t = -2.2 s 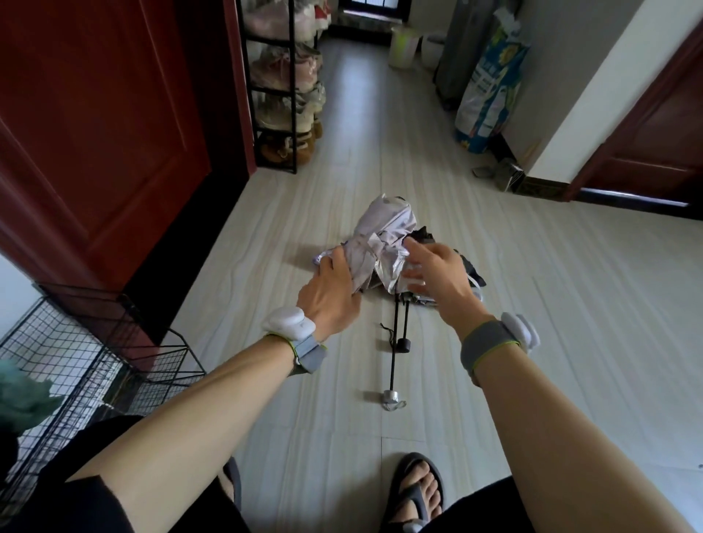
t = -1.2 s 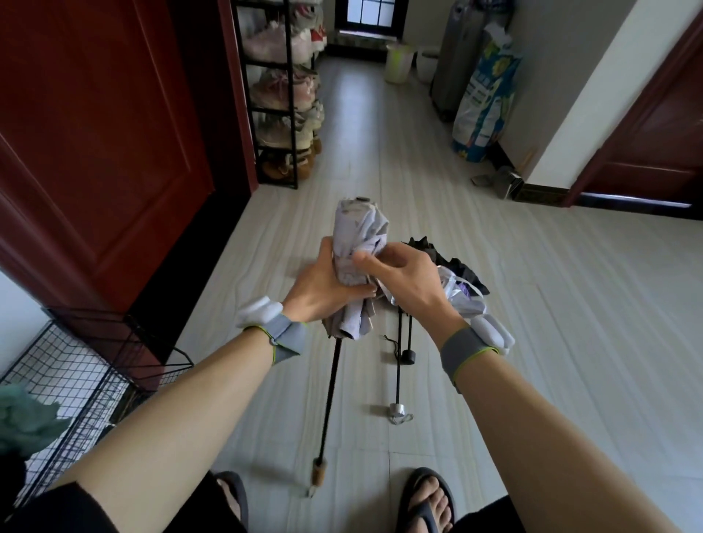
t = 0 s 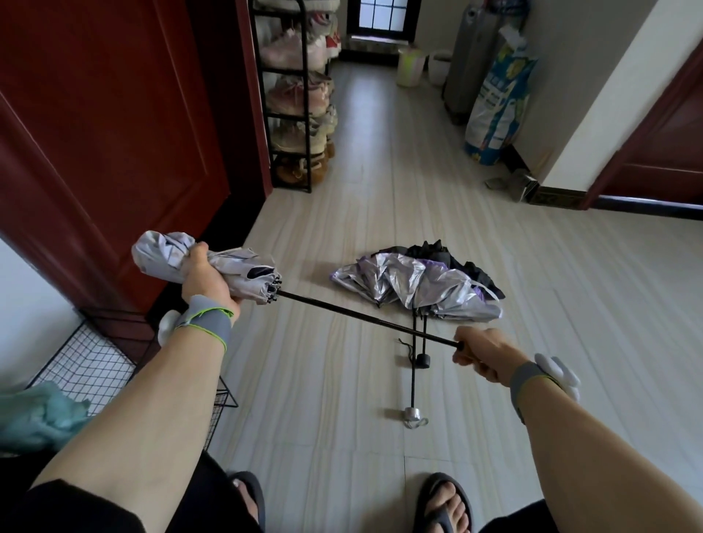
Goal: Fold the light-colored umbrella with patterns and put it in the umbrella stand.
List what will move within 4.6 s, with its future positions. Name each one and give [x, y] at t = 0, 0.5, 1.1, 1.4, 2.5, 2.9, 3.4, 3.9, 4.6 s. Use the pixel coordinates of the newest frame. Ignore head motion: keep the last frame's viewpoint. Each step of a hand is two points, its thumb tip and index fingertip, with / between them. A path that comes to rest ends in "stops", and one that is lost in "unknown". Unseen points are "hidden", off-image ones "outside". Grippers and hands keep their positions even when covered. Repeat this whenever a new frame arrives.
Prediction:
light-colored patterned umbrella with wooden handle: [225, 270] [220, 263] [234, 270] [242, 270] [261, 262] [259, 265] [271, 261] [289, 265] [298, 266]
left hand: [202, 238]/[216, 250] [198, 229]/[216, 242] [219, 240]/[233, 254] [224, 239]/[243, 249] [244, 234]/[260, 245] [242, 237]/[264, 245] [253, 233]/[268, 246] [268, 235]/[287, 246] [276, 234]/[289, 245]
right hand: [462, 340]/[458, 353] [463, 321]/[460, 338] [462, 332]/[460, 345] [469, 287]/[465, 305] [439, 263]/[436, 291] [437, 256]/[437, 283] [417, 259]/[417, 294] [403, 254]/[400, 291] [384, 272]/[374, 294]

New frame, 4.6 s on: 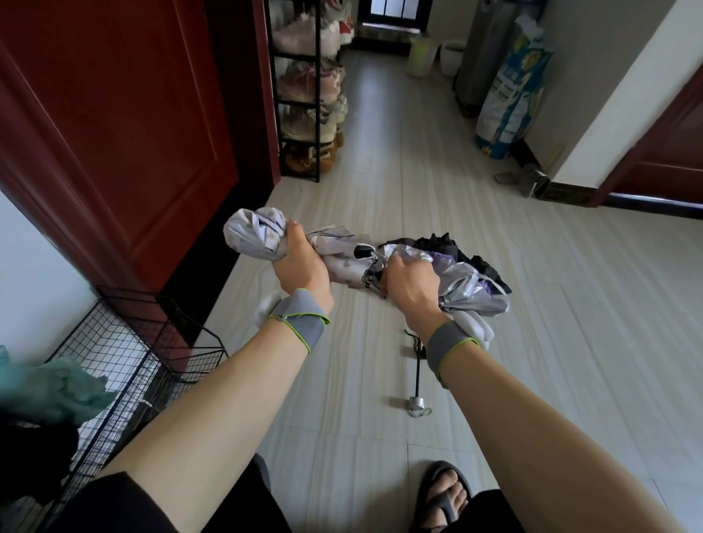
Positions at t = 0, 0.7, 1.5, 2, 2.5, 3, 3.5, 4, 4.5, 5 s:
light-colored patterned umbrella with wooden handle: [313, 251] [310, 255] [236, 242] [178, 232] [85, 290] [54, 302] [55, 307] [60, 308] [55, 313] [51, 314]
left hand: [293, 218]/[303, 231] [312, 211]/[319, 235] [149, 234]/[162, 253] [101, 296]/[145, 328] [103, 419]/[133, 372] [113, 393]/[120, 368] [122, 387]/[107, 396] [43, 464]/[43, 446] [37, 431]/[38, 428] [53, 430]/[59, 419]
right hand: [398, 260]/[387, 281] [334, 252]/[342, 250] [273, 227]/[327, 233] [143, 216]/[187, 198] [4, 288]/[51, 246] outside/[8, 271] outside/[12, 279] outside/[25, 279] outside/[26, 286] outside/[18, 275]

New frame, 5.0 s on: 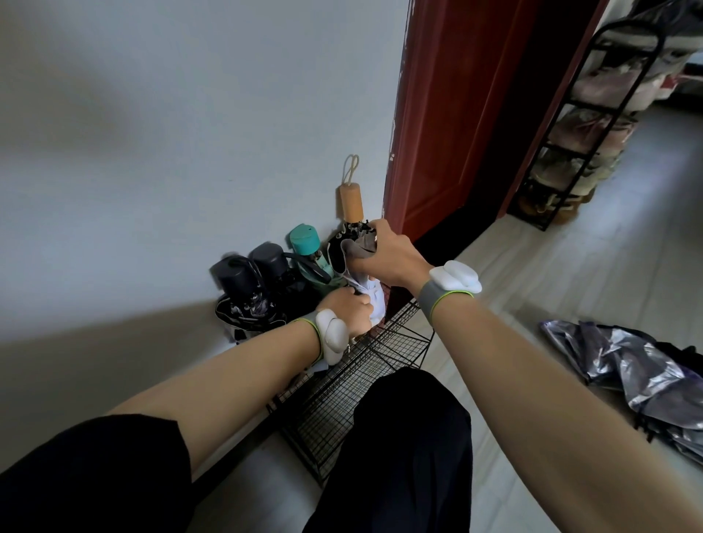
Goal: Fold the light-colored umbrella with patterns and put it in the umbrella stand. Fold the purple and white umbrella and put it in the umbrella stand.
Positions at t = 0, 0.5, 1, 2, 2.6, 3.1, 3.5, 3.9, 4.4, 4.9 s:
light-colored patterned umbrella with wooden handle: [358, 260] [362, 259] [445, 295] stops
purple and silver-white umbrella: [635, 374] [635, 374] [635, 374] [635, 374] [693, 365] [669, 264] [580, 250] [613, 310] [606, 349] [617, 350]
left hand: [337, 335]/[340, 330] [367, 317]/[367, 312] [426, 320]/[426, 320] [508, 445]/[522, 426] [532, 417]/[526, 396] [689, 269]/[575, 238] [594, 277]/[567, 277] [595, 316]/[588, 317] unknown
right hand: [342, 246]/[372, 231] [358, 270]/[378, 235] [489, 308]/[483, 295] [590, 497]/[605, 501] [641, 469]/[621, 484] [656, 461]/[652, 487] [649, 471]/[667, 506] outside [653, 357]/[659, 347] [659, 368]/[653, 362]

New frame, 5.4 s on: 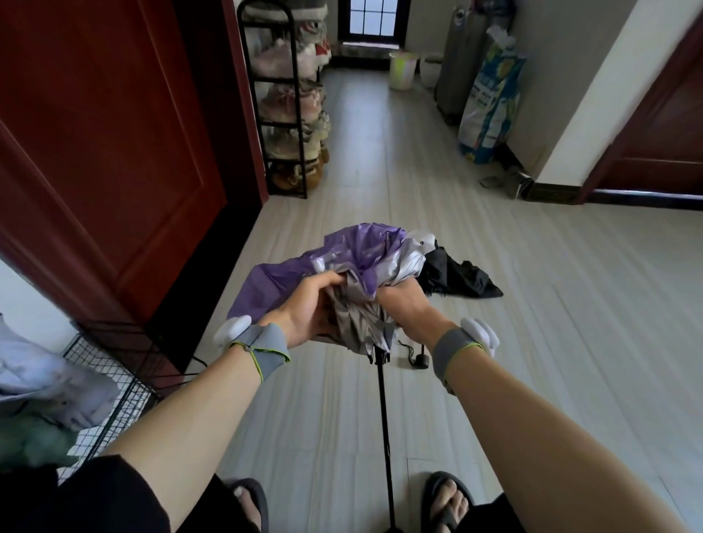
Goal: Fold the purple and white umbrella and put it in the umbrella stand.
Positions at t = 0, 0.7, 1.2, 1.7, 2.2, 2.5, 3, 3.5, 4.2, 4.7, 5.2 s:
purple and silver-white umbrella: [357, 288] [365, 281] [365, 299] [366, 302] [353, 282] [338, 282] [349, 293] [353, 298] [322, 284] stops
left hand: [346, 282]/[359, 297] [344, 262]/[340, 256] [370, 275]/[377, 290] [367, 278]/[371, 313] [382, 309]/[370, 283] [332, 296]/[333, 284] [356, 315]/[339, 283] [378, 319]/[350, 299] [328, 294]/[292, 276] [333, 292]/[295, 272] [328, 295]/[291, 276]
right hand: [354, 294]/[361, 282] [371, 288]/[366, 277] [346, 319]/[339, 306] [359, 312]/[355, 300] [354, 295]/[339, 282] [357, 268]/[346, 269] [411, 249]/[389, 277] [382, 242]/[381, 265] [408, 274]/[419, 263] [385, 271]/[381, 278] [351, 259]/[352, 268]

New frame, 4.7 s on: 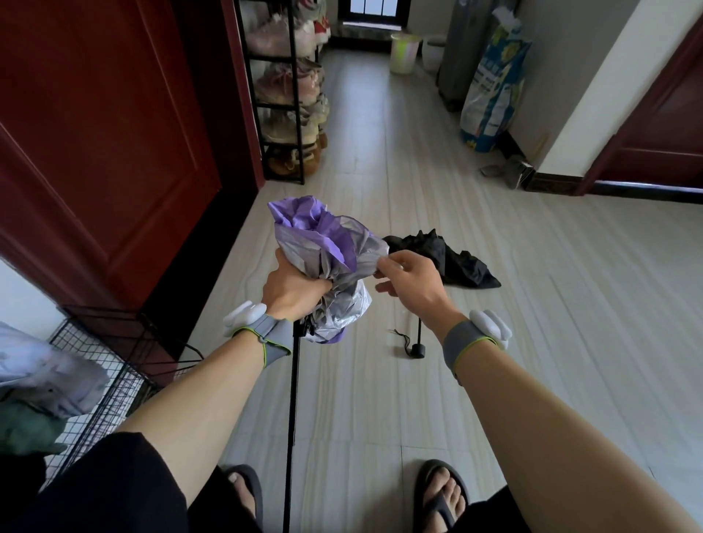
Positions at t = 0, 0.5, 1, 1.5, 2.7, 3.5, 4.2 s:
purple and silver-white umbrella: [323, 269] [318, 268] [363, 272] [368, 249] [362, 236] [363, 222] [412, 240]
left hand: [330, 281]/[291, 260] [324, 283]/[286, 263] [389, 309]/[349, 252] [363, 269]/[358, 294] [328, 309]/[345, 290] [355, 275]/[357, 289] [391, 312]/[381, 291]
right hand: [383, 259]/[379, 267] [348, 247]/[349, 256] [384, 253]/[395, 263] [422, 212]/[414, 239] [379, 230]/[393, 249] [403, 249]/[420, 247] [417, 229]/[415, 237]

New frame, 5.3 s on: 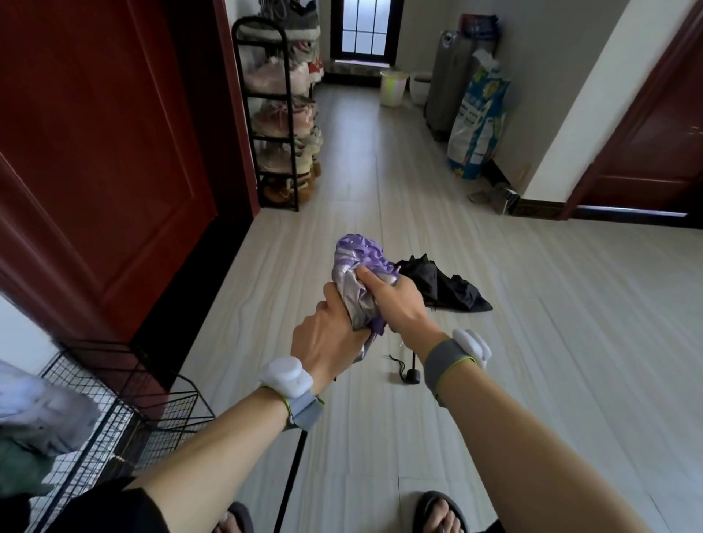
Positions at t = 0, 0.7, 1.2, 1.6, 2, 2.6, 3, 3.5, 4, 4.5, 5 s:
purple and silver-white umbrella: [358, 299] [363, 307] [337, 300] [361, 303] [353, 289] [336, 284] [333, 286] [373, 299] [359, 292] [342, 287] [369, 290]
left hand: [368, 319]/[337, 300] [365, 337]/[352, 289] [343, 315]/[344, 304] [392, 338]/[360, 292] [363, 308]/[346, 283] [345, 286]/[339, 303] [340, 293]/[331, 292] [364, 348]/[349, 307] [378, 317]/[367, 301] [344, 306]/[339, 278] [343, 323]/[352, 276]
right hand: [354, 266]/[363, 291] [390, 273]/[391, 303] [365, 256]/[371, 308] [390, 282]/[396, 300] [383, 280]/[381, 295] [372, 289]/[372, 315] [377, 284]/[379, 300] [357, 277]/[375, 290] [385, 261]/[380, 294] [382, 287]/[378, 298] [383, 278]/[373, 294]

